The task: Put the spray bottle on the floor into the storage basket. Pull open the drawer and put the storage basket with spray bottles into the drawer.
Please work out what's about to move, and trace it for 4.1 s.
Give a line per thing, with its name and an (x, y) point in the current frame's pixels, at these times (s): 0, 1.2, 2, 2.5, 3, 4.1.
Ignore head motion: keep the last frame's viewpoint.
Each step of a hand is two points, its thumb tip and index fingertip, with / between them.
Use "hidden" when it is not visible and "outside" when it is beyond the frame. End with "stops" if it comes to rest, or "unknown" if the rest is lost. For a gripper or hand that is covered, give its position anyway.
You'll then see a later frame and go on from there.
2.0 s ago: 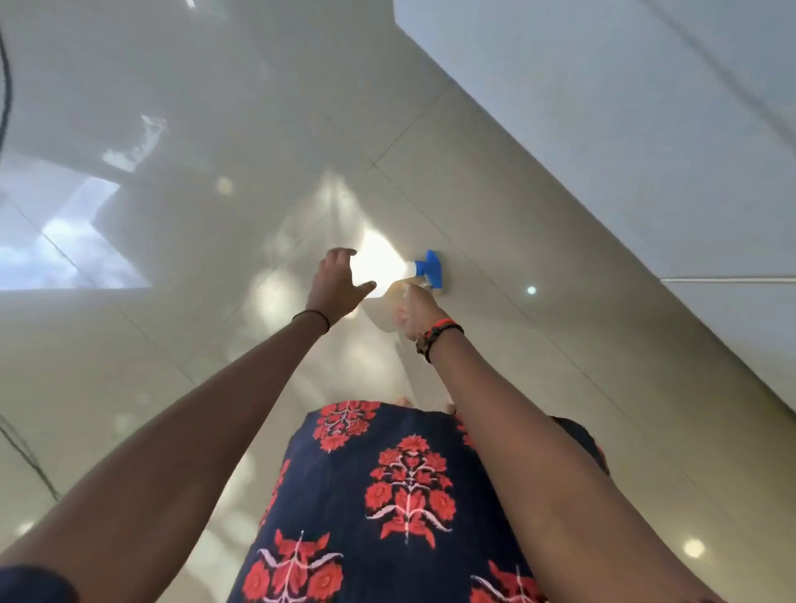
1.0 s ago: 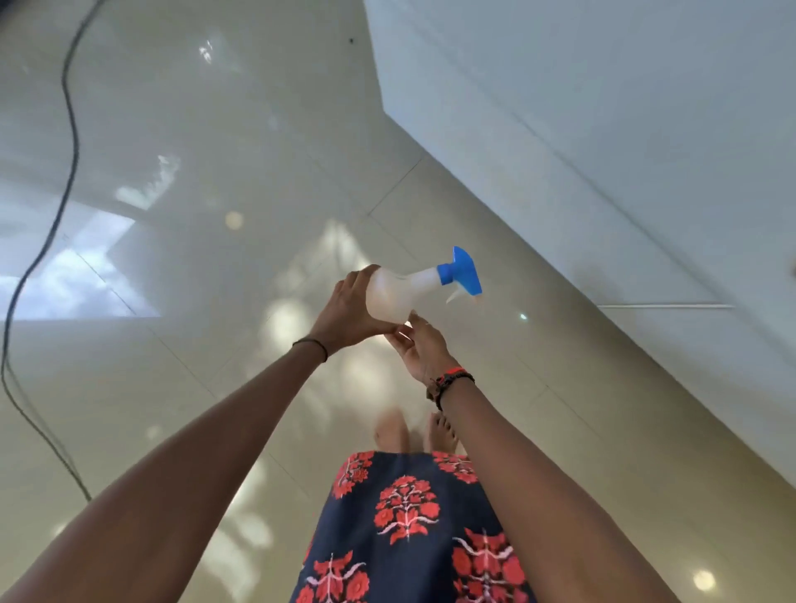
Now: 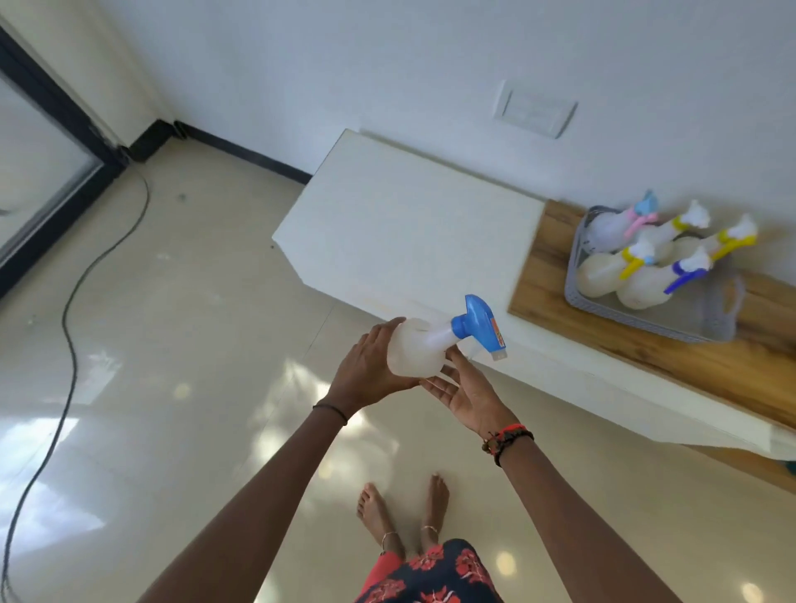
white spray bottle with blue trigger head: (433, 341) (703, 329) (702, 307) (687, 304) (685, 300) (682, 293)
left hand: (425, 383)/(402, 320) (692, 333)/(682, 302) (704, 311)/(699, 294) (696, 319)/(685, 304) (692, 316)/(684, 304) (619, 385)/(618, 380)
right hand: (444, 345)/(435, 351) (732, 327)/(720, 327) (732, 298)/(718, 308) (715, 295)/(701, 304) (720, 293)/(699, 300) (748, 448)/(757, 448)

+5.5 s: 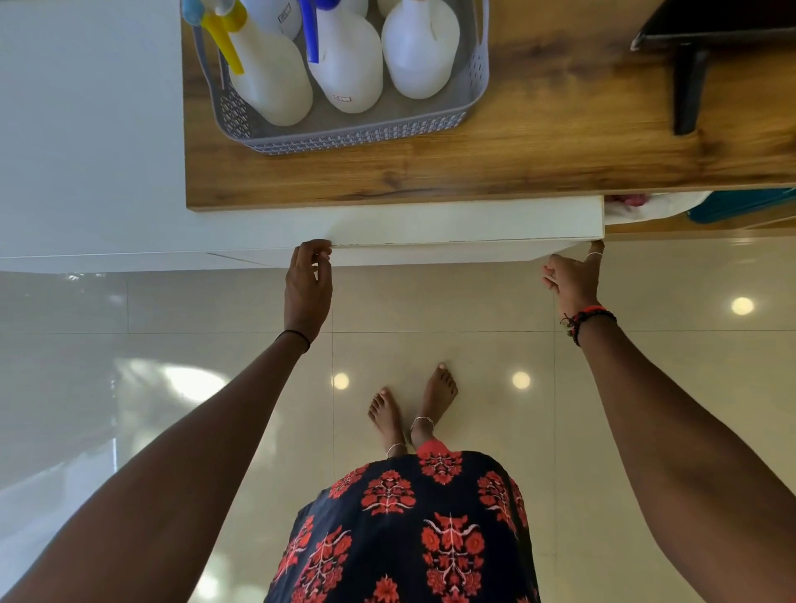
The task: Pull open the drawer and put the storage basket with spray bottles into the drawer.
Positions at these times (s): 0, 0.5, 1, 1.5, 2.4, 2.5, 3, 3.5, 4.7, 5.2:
white drawer: (404, 254) (404, 254) (411, 254) (404, 262) (397, 296) (395, 302) (394, 329) (396, 347) (401, 371) (401, 371)
left hand: (320, 256)/(328, 249) (354, 271)/(363, 262) (358, 275)/(367, 268) (365, 272)/(371, 257) (376, 353)/(381, 321) (373, 357)/(383, 333) (362, 401)/(386, 389) (376, 435)/(386, 433) (250, 274)/(261, 266) (123, 42)/(150, 53)
right hand: (553, 272)/(591, 242) (570, 279)/(596, 237) (589, 268)/(593, 229) (577, 273)/(580, 243) (419, 338)/(416, 329) (419, 347)/(417, 344) (425, 402)/(418, 423) (420, 441)/(418, 434) (437, 233)/(448, 246) (534, 13)/(514, 19)

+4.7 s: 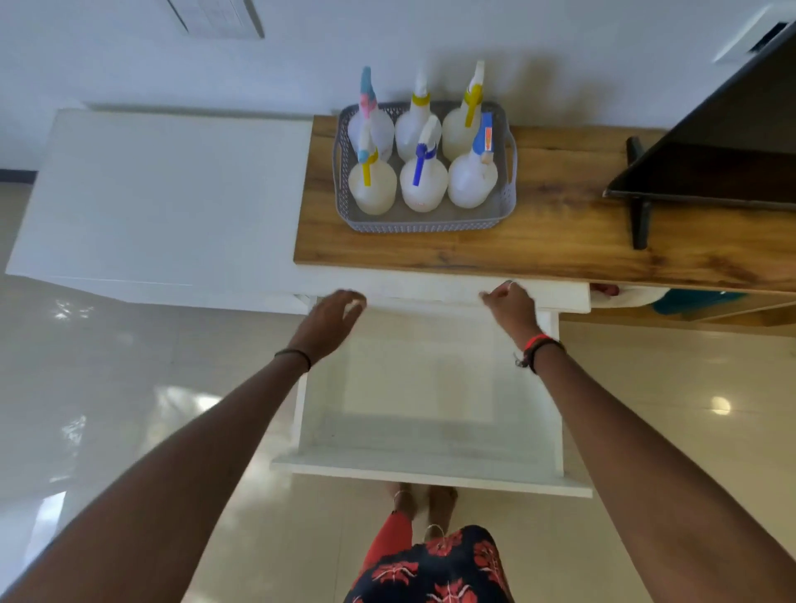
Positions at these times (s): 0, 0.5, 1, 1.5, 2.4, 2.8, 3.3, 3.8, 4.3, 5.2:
white spray bottle with blue trigger head: (474, 172) (474, 172) (474, 172) (473, 175) (474, 259) (477, 324) (483, 383) (483, 408) (471, 398) (461, 389)
gray plastic storage basket with spray bottles: (424, 169) (424, 169) (424, 169) (423, 170) (419, 245) (419, 307) (425, 363) (433, 392) (431, 382) (423, 372)
left hand: (360, 307)/(362, 303) (306, 164)/(313, 168) (337, 162)/(341, 169) (340, 169)/(349, 168) (327, 233)/(332, 232) (320, 295)/(331, 289) (328, 359)/(336, 350) (343, 388)/(351, 380) (356, 383)/(361, 377) (357, 372)/(360, 366)
right hand: (481, 294)/(489, 303) (546, 175)/(535, 177) (516, 160)/(514, 158) (515, 155)/(510, 153) (517, 241)/(509, 246) (523, 307)/(513, 308) (529, 368)/(517, 364) (522, 390)/(512, 385) (502, 383)/(495, 380) (488, 372)/(484, 371)

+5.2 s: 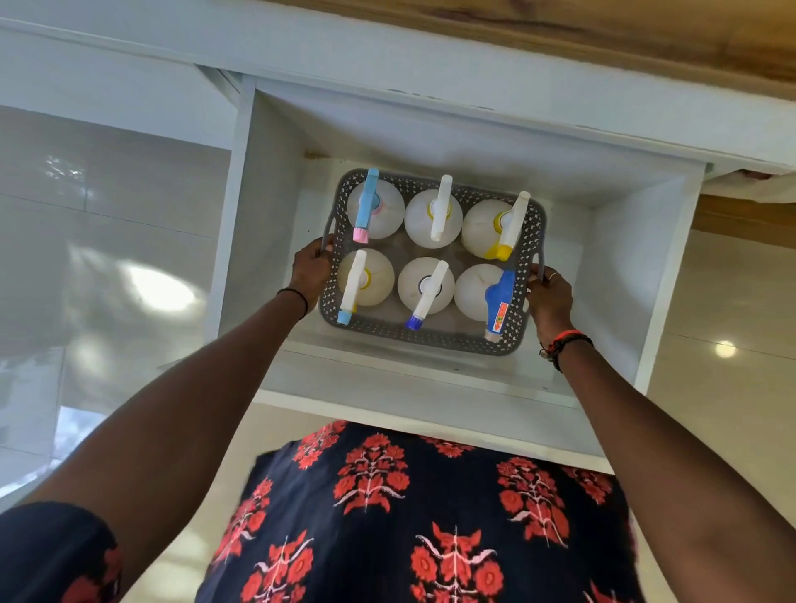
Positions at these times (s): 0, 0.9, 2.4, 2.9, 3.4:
white spray bottle with blue trigger head: (486, 295) (490, 326) (524, 196) (530, 150) hidden
gray plastic storage basket with spray bottles: (433, 262) (429, 264) (454, 173) (457, 151) hidden
white drawer: (442, 286) (442, 286) (460, 222) (470, 179) (485, 155)
left hand: (330, 248)/(337, 242) (368, 410)/(359, 381) (401, 275)/(371, 271) (405, 234)/(397, 195) (416, 213)/(421, 152)
right hand: (534, 274)/(526, 272) (469, 370)/(467, 372) (478, 288)/(510, 312) (512, 242)/(519, 212) (514, 209)/(545, 143)

